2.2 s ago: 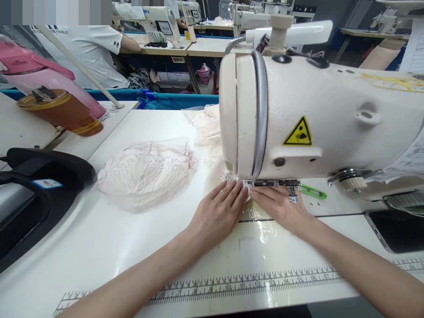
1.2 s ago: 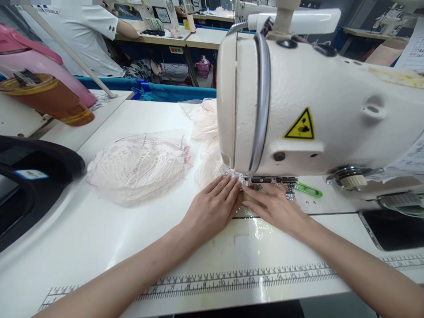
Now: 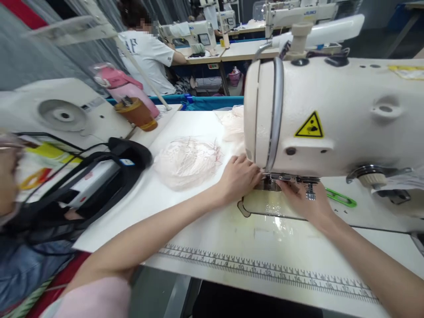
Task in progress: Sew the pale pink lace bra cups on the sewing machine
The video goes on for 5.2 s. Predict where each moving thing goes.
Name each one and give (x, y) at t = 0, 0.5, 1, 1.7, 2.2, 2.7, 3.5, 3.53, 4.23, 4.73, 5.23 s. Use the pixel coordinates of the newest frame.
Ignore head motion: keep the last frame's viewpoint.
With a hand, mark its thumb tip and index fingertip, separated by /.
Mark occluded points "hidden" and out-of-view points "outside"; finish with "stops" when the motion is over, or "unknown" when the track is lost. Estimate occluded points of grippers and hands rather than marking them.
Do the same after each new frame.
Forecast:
pale pink lace bra cup: (188, 161) (185, 161) (268, 215) (269, 217) (265, 213) (257, 203) (254, 199) (254, 199) (254, 205) (260, 193) (257, 190)
left hand: (263, 173)/(259, 174) (205, 156)/(207, 153) (263, 230)/(274, 229) (254, 218)/(262, 226) (261, 223)/(273, 220) (264, 203)/(273, 187) (262, 197)/(270, 183) (262, 197)/(270, 183) (238, 246)/(252, 224) (250, 193)/(261, 194) (253, 196)/(270, 189)
right hand: (279, 184)/(280, 179) (280, 183)/(284, 188) (284, 181)/(281, 185) (285, 181)/(277, 182) (285, 188)/(272, 189) (284, 190)/(273, 191) (284, 191)/(268, 188) (283, 191)/(268, 189) (288, 192)/(275, 195) (279, 196)/(271, 199) (277, 197)/(268, 202)

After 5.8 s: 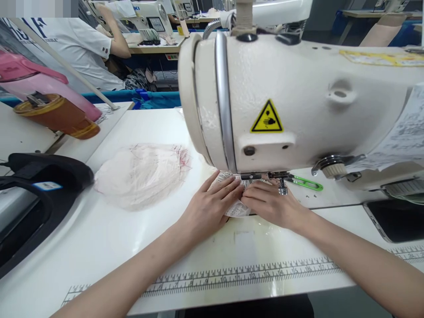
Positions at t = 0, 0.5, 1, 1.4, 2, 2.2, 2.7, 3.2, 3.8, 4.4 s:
pale pink lace bra cup: (233, 194) (233, 193) (233, 189) (228, 185) (226, 182) (227, 181) (227, 181) (225, 178) (225, 177) (225, 185)
left hand: (223, 203)/(245, 187) (231, 203)/(245, 186) (238, 200)/(246, 184) (226, 200)/(242, 190) (229, 199)/(239, 186) (231, 200)/(239, 186) (234, 202)/(240, 187) (235, 200)/(240, 186) (235, 199)/(241, 194) (227, 202)/(234, 194)
right hand: (251, 197)/(243, 206) (259, 192)/(249, 199) (258, 190)/(250, 194) (255, 193)/(244, 198) (254, 196)/(243, 198) (254, 195)/(243, 197) (253, 193)/(245, 194) (255, 190)/(245, 188) (255, 192)/(244, 192) (249, 198)/(246, 201)

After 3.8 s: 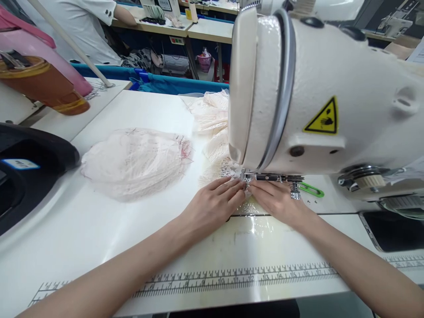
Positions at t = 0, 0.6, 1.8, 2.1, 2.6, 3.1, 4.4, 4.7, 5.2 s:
pale pink lace bra cup: (229, 174) (230, 183) (231, 184) (231, 182) (232, 181) (233, 181) (225, 176) (224, 174) (220, 171)
left hand: (239, 198)/(245, 193) (231, 200)/(239, 193) (228, 205)/(245, 186) (231, 206)/(245, 185) (239, 204)/(247, 184) (242, 205)/(248, 183) (236, 194)/(241, 190) (238, 195)/(241, 187) (240, 198)/(244, 183)
right hand: (259, 193)/(247, 192) (253, 199)/(249, 201) (246, 209)/(240, 217) (248, 209)/(243, 216) (253, 205)/(248, 211) (257, 197)/(257, 205) (251, 197)/(243, 199) (255, 193)/(245, 195) (257, 186)/(249, 187)

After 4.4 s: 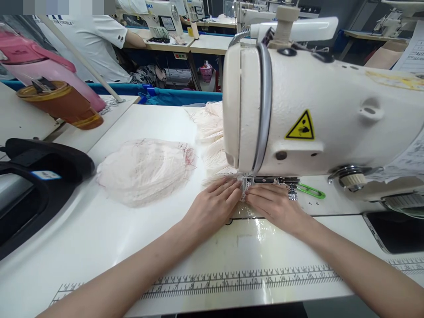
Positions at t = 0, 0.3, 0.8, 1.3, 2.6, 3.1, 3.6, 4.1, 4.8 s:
pale pink lace bra cup: (226, 180) (225, 178) (221, 176) (222, 176) (222, 169) (219, 170) (221, 174) stops
pale pink lace bra cup: (146, 170) (146, 170) (146, 170) (146, 170) (146, 170) (146, 170) (151, 173) (124, 164) (232, 229)
left hand: (237, 197)/(242, 193) (239, 198)/(242, 191) (241, 201)/(245, 186) (240, 199)/(246, 185) (241, 198)/(245, 182) (241, 200)/(244, 183) (162, 165)/(168, 170) (107, 142)/(116, 145) (226, 194)/(221, 198)
right hand: (252, 200)/(245, 202) (256, 196)/(246, 198) (257, 189)/(250, 191) (257, 186)/(252, 182) (251, 198)/(248, 185) (260, 187)/(258, 183) (261, 187)/(259, 187) (261, 184)/(260, 183) (269, 182)/(264, 184)

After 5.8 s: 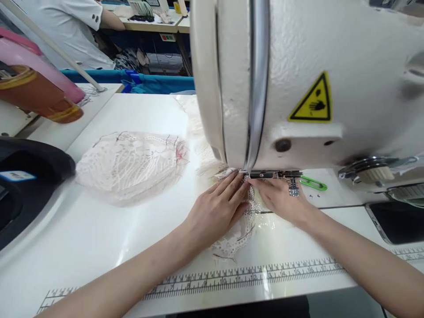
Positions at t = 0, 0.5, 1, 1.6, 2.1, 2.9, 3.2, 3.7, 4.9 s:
pale pink lace bra cup: (232, 216) (234, 215) (234, 213) (238, 201) (235, 202) (235, 194) (233, 191) (228, 186) (228, 183)
left hand: (248, 203)/(250, 183) (249, 203)/(250, 181) (251, 265)/(248, 236) (240, 214)/(241, 216) (237, 215)/(245, 212) (243, 213)/(248, 206) (239, 208)/(251, 202) (227, 206)/(234, 205) (239, 202)/(247, 186)
right hand: (258, 180)/(249, 182) (258, 181)/(248, 179) (266, 199)/(259, 206) (263, 205)/(259, 210) (256, 209)/(249, 214) (257, 202)/(250, 203) (259, 195)/(252, 194) (250, 202)/(239, 209) (261, 188)/(253, 188)

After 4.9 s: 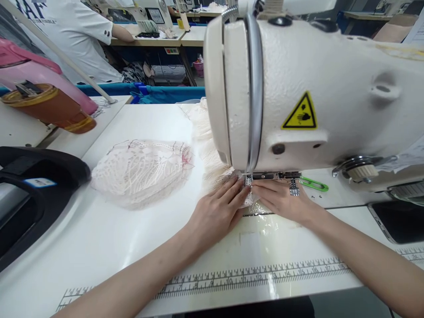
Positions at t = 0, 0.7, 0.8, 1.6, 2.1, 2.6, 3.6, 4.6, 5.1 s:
pale pink lace bra cup: (232, 185) (231, 183) (229, 182) (233, 185) (233, 185) (233, 186) (233, 185) (227, 180) (225, 179)
left hand: (243, 204)/(249, 188) (242, 203)/(251, 194) (241, 203)/(247, 196) (235, 198)/(245, 184) (234, 199)/(245, 187) (241, 202)/(246, 185) (239, 204)/(251, 191) (235, 199)/(243, 185) (240, 199)/(246, 185)
right hand: (263, 189)/(256, 190) (261, 188)/(253, 187) (259, 190)/(251, 190) (250, 199)/(248, 204) (249, 201)/(247, 207) (255, 197)/(249, 200) (262, 190)/(254, 187) (260, 191)/(247, 194) (263, 189)/(250, 190)

